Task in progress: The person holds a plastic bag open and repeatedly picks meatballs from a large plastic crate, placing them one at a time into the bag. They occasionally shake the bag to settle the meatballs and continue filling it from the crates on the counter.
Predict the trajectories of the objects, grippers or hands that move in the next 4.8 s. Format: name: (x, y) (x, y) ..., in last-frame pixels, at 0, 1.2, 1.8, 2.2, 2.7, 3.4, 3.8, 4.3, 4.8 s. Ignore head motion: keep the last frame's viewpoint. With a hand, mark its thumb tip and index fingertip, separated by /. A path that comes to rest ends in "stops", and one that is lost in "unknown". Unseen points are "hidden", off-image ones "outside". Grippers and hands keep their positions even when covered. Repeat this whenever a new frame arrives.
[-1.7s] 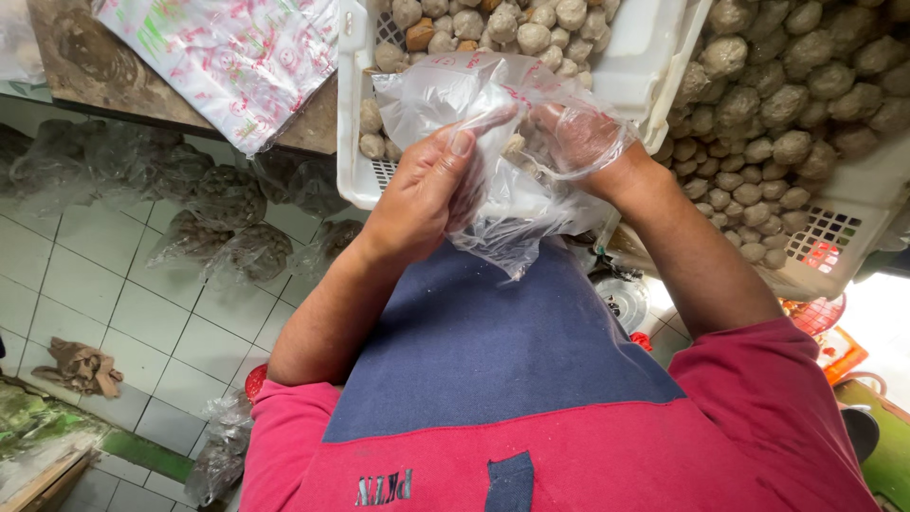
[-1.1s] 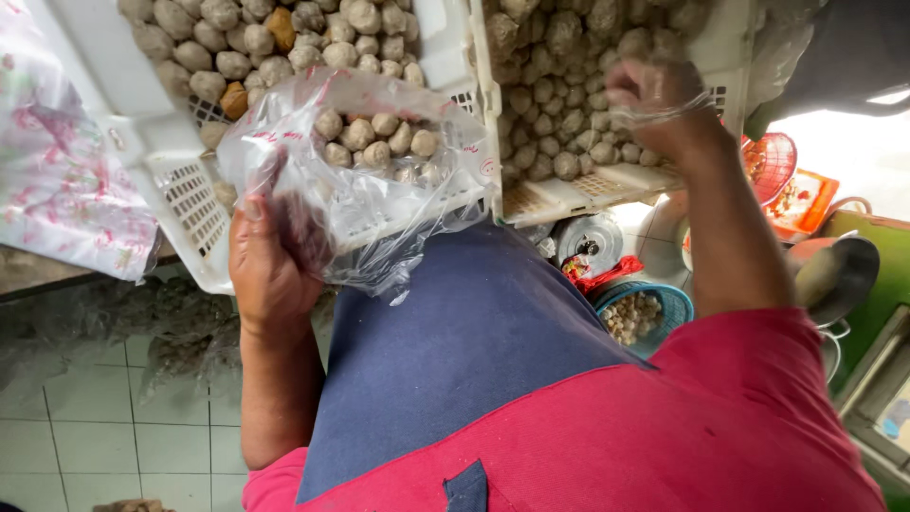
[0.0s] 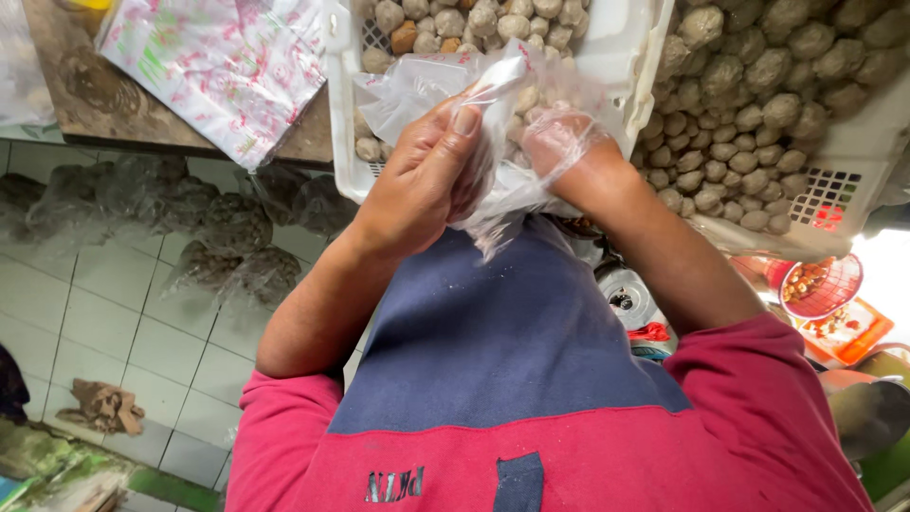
clear plastic bag with red print: (476, 139) (448, 126) (442, 136) (457, 139) (442, 123) (455, 112) (459, 109) (465, 108) (456, 106)
left hand: (468, 114)/(513, 84) (435, 108)/(478, 78) (433, 144)/(474, 108) (357, 127)/(400, 102) (323, 125)/(363, 100) (372, 97)/(415, 62) (361, 95)/(402, 58) stops
right hand: (520, 143)/(515, 134) (500, 132)/(512, 115) (515, 145)/(510, 117) (695, 155)/(703, 136) (653, 186)/(665, 153) (655, 172)/(653, 147) (515, 130)/(513, 100) (643, 153)/(640, 145) (558, 145)/(552, 117)

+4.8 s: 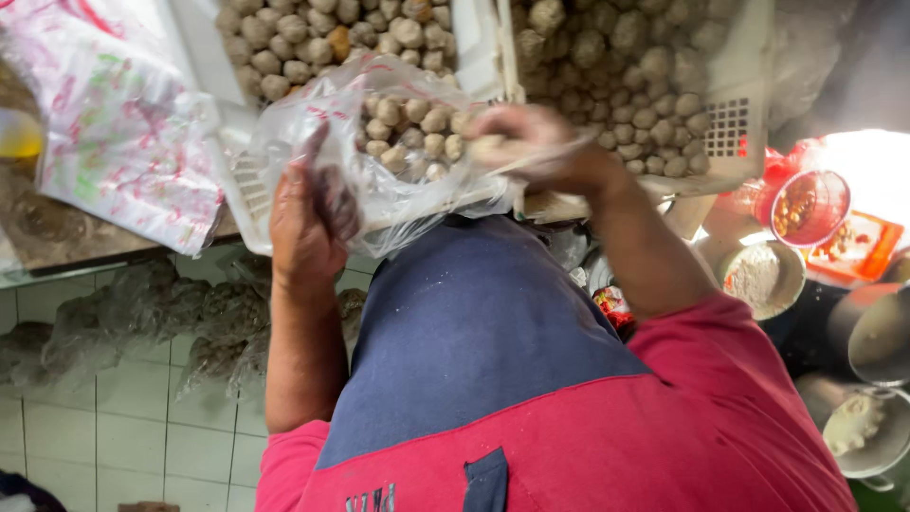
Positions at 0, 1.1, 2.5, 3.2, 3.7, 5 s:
right hand: (480, 161)/(469, 139) (570, 144)/(571, 139) (566, 140)/(558, 119) (486, 144)/(479, 138) (645, 136)/(637, 124) (617, 126)/(615, 113)

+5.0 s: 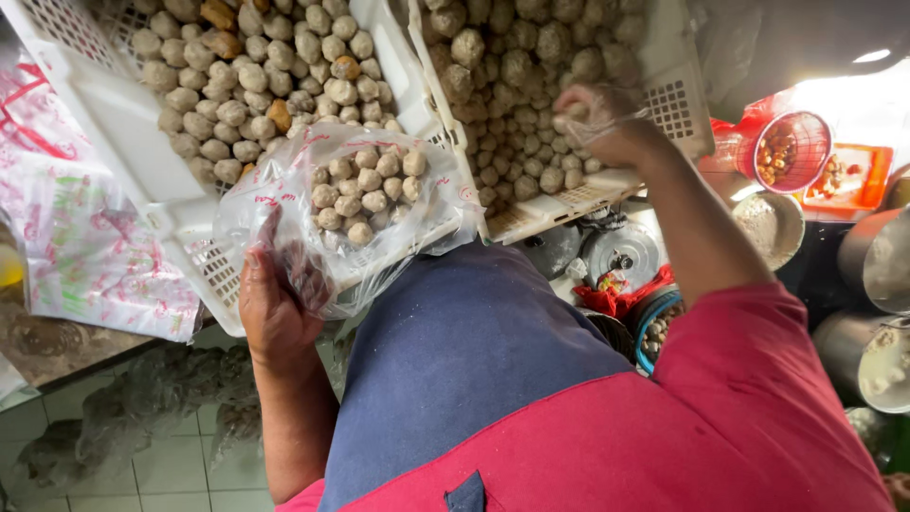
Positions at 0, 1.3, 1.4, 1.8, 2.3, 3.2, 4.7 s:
left hand: (248, 252)/(280, 211) (254, 246)/(285, 202) (257, 241)/(288, 201) (265, 239)/(294, 195) (237, 241)/(273, 198) (237, 243)/(268, 199) (239, 255)/(272, 213)
right hand: (559, 128)/(555, 115) (528, 128)/(520, 110) (531, 136)/(524, 125) (500, 134)/(497, 134) (510, 163)/(497, 130) (412, 207)/(389, 191) (571, 129)/(577, 115)

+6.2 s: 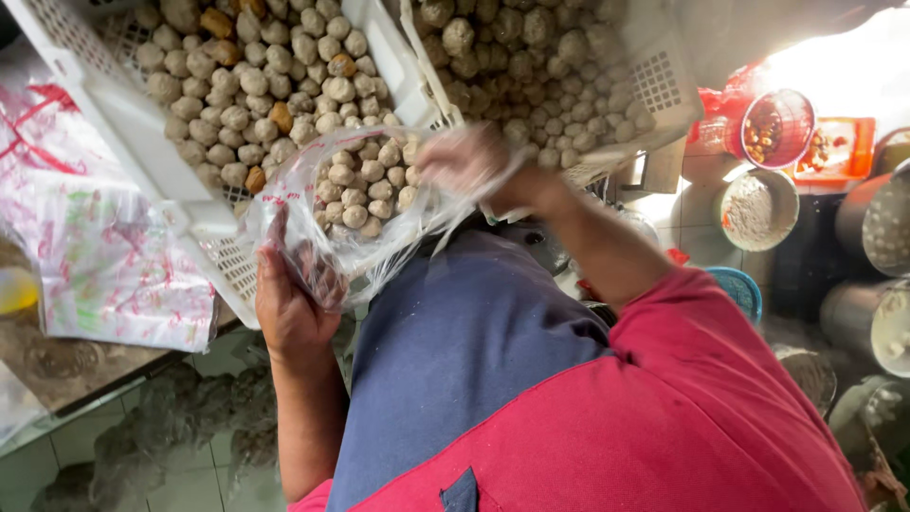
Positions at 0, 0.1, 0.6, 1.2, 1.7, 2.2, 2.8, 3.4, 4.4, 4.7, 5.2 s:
left hand: (258, 248)/(286, 203) (261, 249)/(289, 205) (263, 249)/(292, 206) (254, 257)/(281, 213) (254, 257)/(280, 213) (261, 238)/(285, 196) (244, 267)/(269, 219) stops
right hand: (427, 171)/(421, 172) (526, 96)/(526, 98) (575, 112)/(567, 105) (485, 126)/(472, 120) (599, 107)/(591, 95) (506, 133)/(498, 110) (617, 78)/(617, 68) (548, 140)/(531, 120) (503, 102)/(501, 97) (542, 140)/(526, 131) (375, 219)/(344, 171)

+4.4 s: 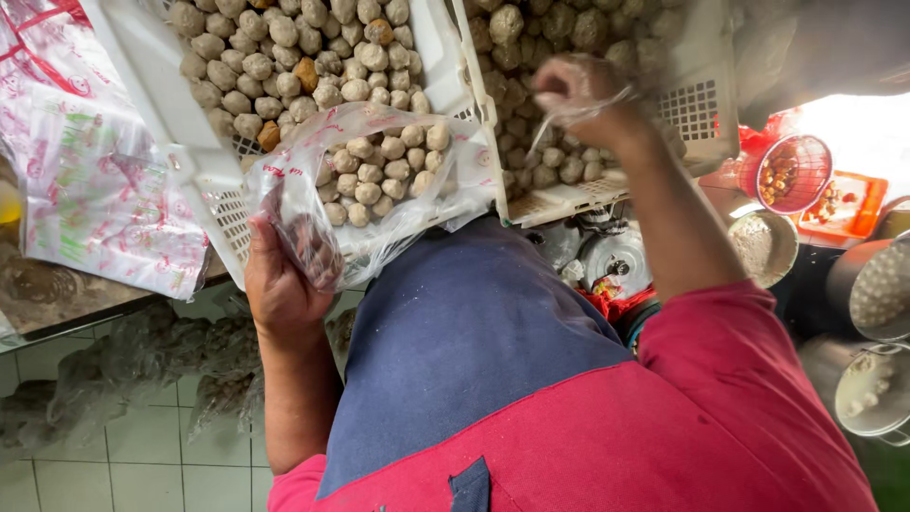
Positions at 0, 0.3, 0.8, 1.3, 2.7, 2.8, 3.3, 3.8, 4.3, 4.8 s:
right hand: (540, 100)/(538, 95) (569, 145)/(555, 133) (389, 201)/(366, 145) (598, 162)/(597, 151) (399, 209)/(375, 175) (470, 161)/(459, 152) (588, 129)/(599, 108) (560, 153)/(556, 152) (487, 134)/(487, 136) (581, 146)/(590, 139)

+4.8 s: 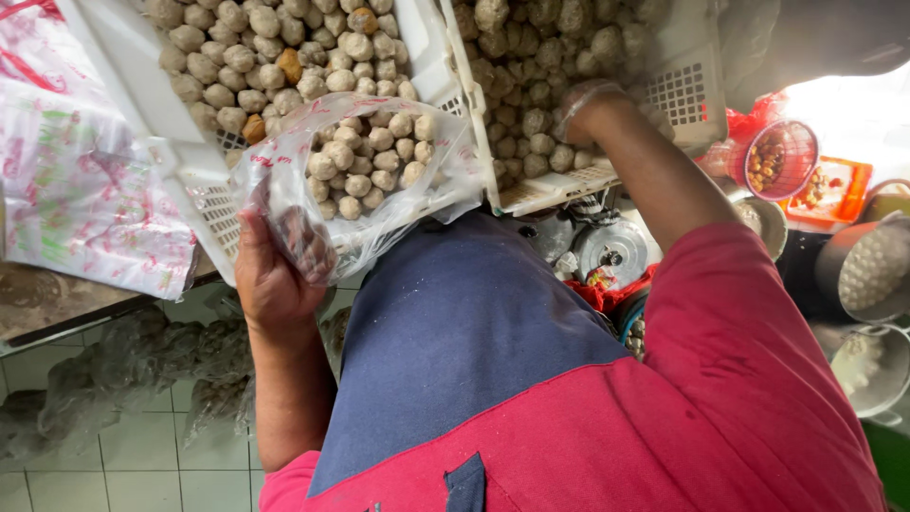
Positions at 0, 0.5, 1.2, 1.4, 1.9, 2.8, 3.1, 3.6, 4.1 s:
left hand: (236, 214)/(270, 165) (254, 201)/(285, 153) (236, 219)/(266, 170) (233, 220)/(262, 170) (229, 221)/(257, 171) (239, 216)/(270, 164) (237, 213)/(269, 167) (247, 207)/(276, 159) (237, 216)/(268, 167)
right hand: (570, 135)/(578, 128) (482, 186)/(465, 177) (556, 131)/(549, 109) (571, 123)/(567, 113) (566, 126)/(568, 121) (558, 102)/(562, 96) (564, 136)/(565, 130) (412, 169)/(391, 144) (556, 121)/(532, 99)

